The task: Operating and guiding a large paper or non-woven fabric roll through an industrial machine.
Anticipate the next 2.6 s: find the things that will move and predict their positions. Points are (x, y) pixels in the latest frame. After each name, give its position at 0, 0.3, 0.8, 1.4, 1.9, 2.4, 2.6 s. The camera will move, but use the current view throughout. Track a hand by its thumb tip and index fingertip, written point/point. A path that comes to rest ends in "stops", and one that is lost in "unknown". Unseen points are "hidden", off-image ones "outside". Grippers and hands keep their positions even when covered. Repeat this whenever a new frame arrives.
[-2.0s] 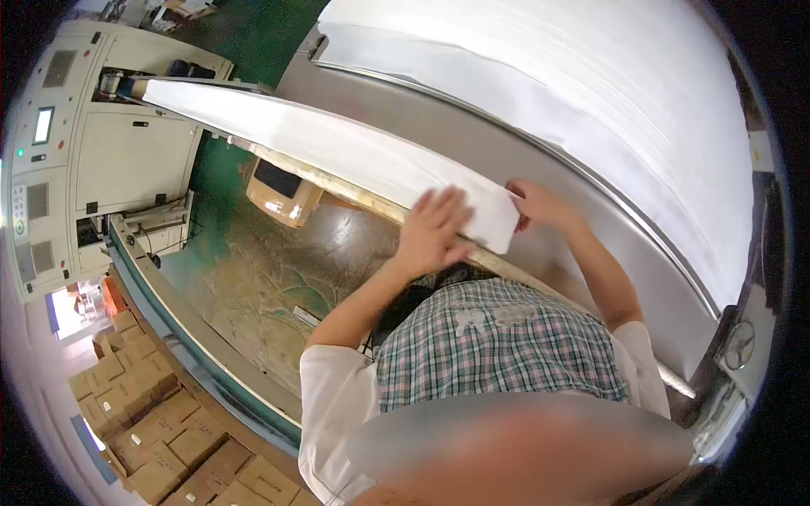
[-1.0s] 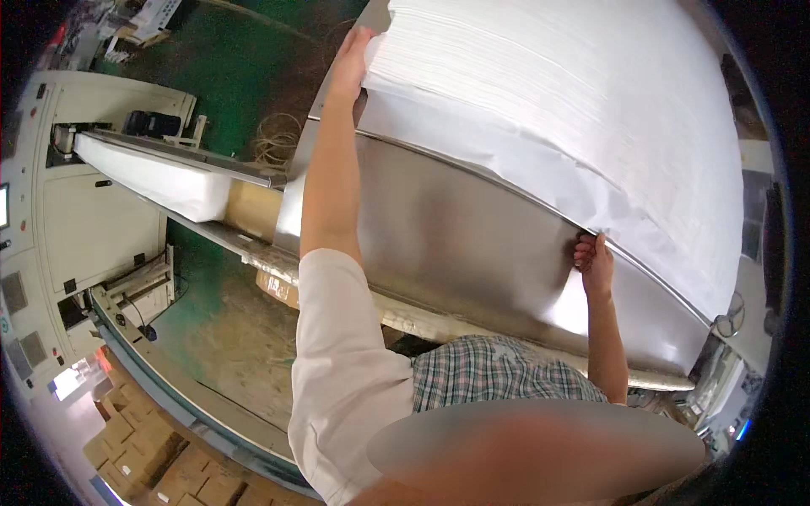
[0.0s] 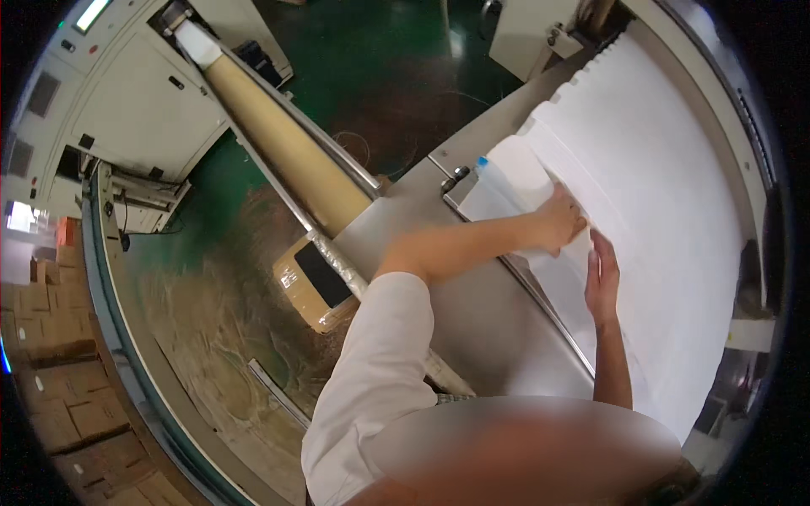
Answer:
long white tissue paper bundle: (595, 266) (598, 268) (604, 290) (634, 368) (640, 371) (568, 383) (570, 444)
left hand: (554, 252)/(578, 221) (553, 253)/(573, 229) (543, 221)/(570, 191) (498, 193)/(525, 163) (509, 186)/(534, 158) (503, 227)/(532, 195) (426, 277)/(451, 251)
right hand: (596, 249)/(595, 234) (609, 255)/(608, 251) (645, 349)/(653, 335) (648, 449)/(665, 426) (666, 447)/(676, 439) unknown

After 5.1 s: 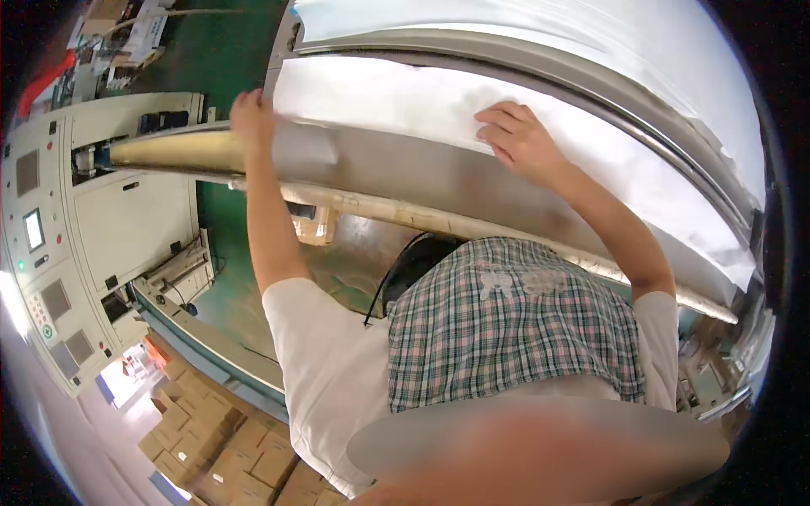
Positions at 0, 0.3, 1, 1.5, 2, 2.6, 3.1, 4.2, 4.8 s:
long white tissue paper bundle: (519, 124) (544, 131) (615, 175) (647, 193) (553, 208) (419, 175) (282, 167) (218, 191) (231, 171)
left hand: (275, 95)/(270, 90) (410, 47)/(398, 48) (352, 96)/(341, 96) (404, 108)/(378, 96) (423, 157)/(398, 138) (361, 140)/(338, 123) (205, 125)/(188, 127) (165, 144)/(164, 132) (182, 420)/(182, 413)
right hand: (497, 141)/(488, 135) (507, 143)/(494, 132) (701, 222)/(702, 207) (729, 221)/(729, 221) (681, 235)/(671, 213) (548, 191)/(526, 144) (628, 218)/(602, 185) (554, 188)/(543, 151) (405, 150)/(400, 118)

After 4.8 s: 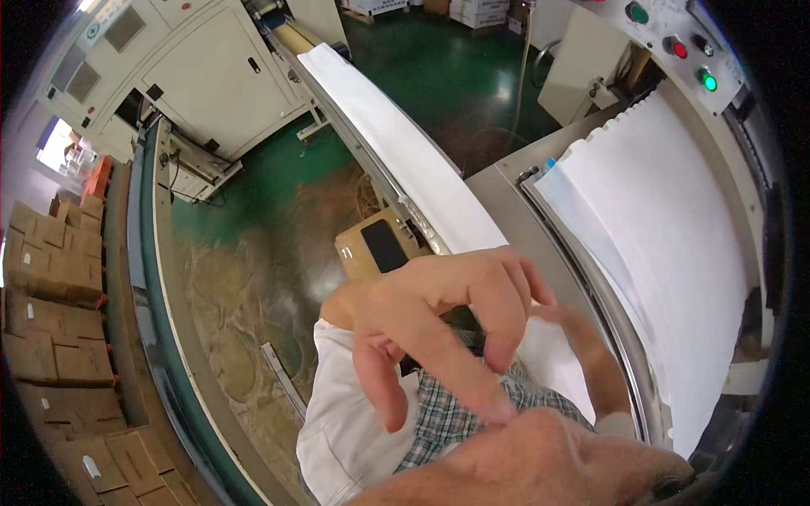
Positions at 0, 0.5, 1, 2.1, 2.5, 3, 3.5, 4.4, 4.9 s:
long white tissue paper bundle: (437, 200) (428, 187) (411, 28) (411, 28) (411, 28) (411, 28) hidden hidden hidden
long white tissue paper bundle: hidden hidden hidden (627, 272) (628, 284) (641, 318) (654, 369) (651, 375) (612, 352)
left hand: (374, 424)/(475, 419) (418, 417)/(488, 403) (567, 148)/(573, 148) (572, 161)/(564, 162) (591, 250)/(614, 225) (576, 234)/(603, 218) (556, 212)/(573, 191) (535, 192)/(560, 173) (560, 196)/(581, 183)
right hand: (522, 312)/(526, 288) (548, 309)/(542, 299) (617, 336)/(600, 337) (608, 342)/(592, 345) (616, 275)/(613, 271) (650, 324)/(654, 317) (653, 456)/(673, 431) (655, 460)/(674, 445) unknown

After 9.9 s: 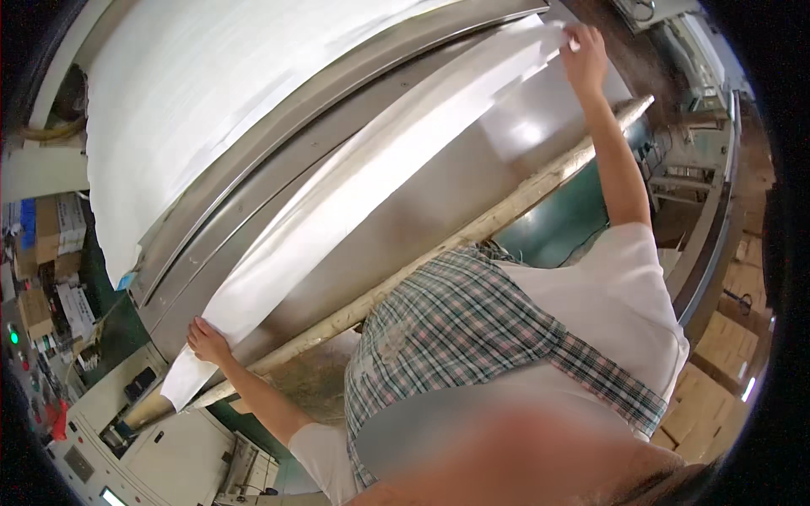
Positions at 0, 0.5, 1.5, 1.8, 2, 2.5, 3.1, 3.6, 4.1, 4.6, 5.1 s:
long white tissue paper bundle: (361, 168) (359, 175) (320, 293) (250, 335) (229, 349) (109, 424) (109, 424) (109, 424) (109, 424) (109, 424) hidden
long white tissue paper bundle: hidden hidden hidden hidden hidden hidden (171, 174) (165, 193) (178, 185) (227, 133) (287, 92)
left hand: (200, 319)/(193, 319) (201, 319)/(194, 319) (241, 351)/(225, 347) (243, 348)/(235, 339) (249, 345)/(240, 338) (171, 323)/(168, 317) (109, 259)/(113, 250) (112, 265)/(117, 260) (166, 241)/(144, 213) (156, 249)/(141, 230) (149, 274)/(135, 252)
right hand: (564, 46)/(564, 33) (560, 51)/(557, 45) (464, 170)/(452, 156) (354, 236)/(354, 222) (313, 264)/(318, 250) (271, 188)/(275, 182) (284, 184)/(289, 180) (278, 183)/(284, 178) (164, 222)/(163, 216) (243, 106)/(248, 84) (494, 2)/outside

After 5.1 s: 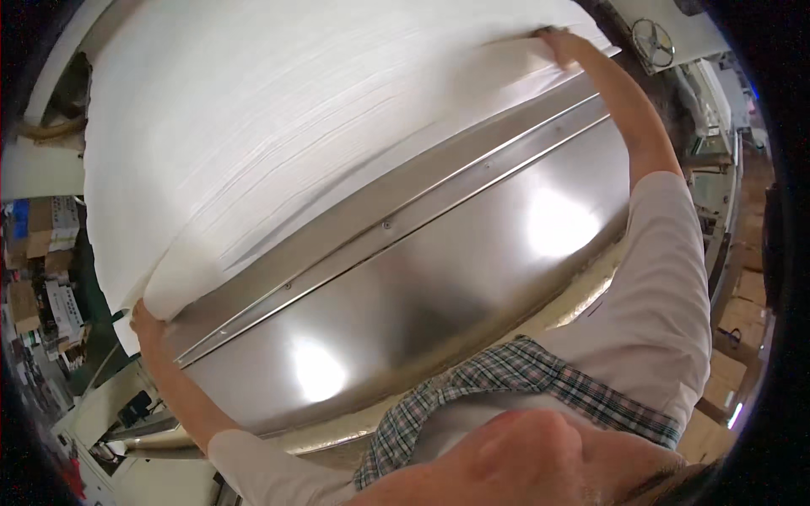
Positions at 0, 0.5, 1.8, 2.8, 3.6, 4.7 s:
long white tissue paper bundle: (348, 149) (335, 155) (402, 310) (331, 339) (283, 358) (403, 300)
left hand: (159, 324)/(142, 299) (140, 325)/(118, 305) (205, 404)/(201, 386) (339, 394)/(321, 380) (180, 413)/(170, 410) (218, 391)/(211, 388)
right hand: (565, 71)/(532, 36) (585, 42)/(577, 15) (601, 125)/(586, 121) (315, 354)/(299, 336) (272, 386)/(253, 393) (561, 188)/(553, 180)

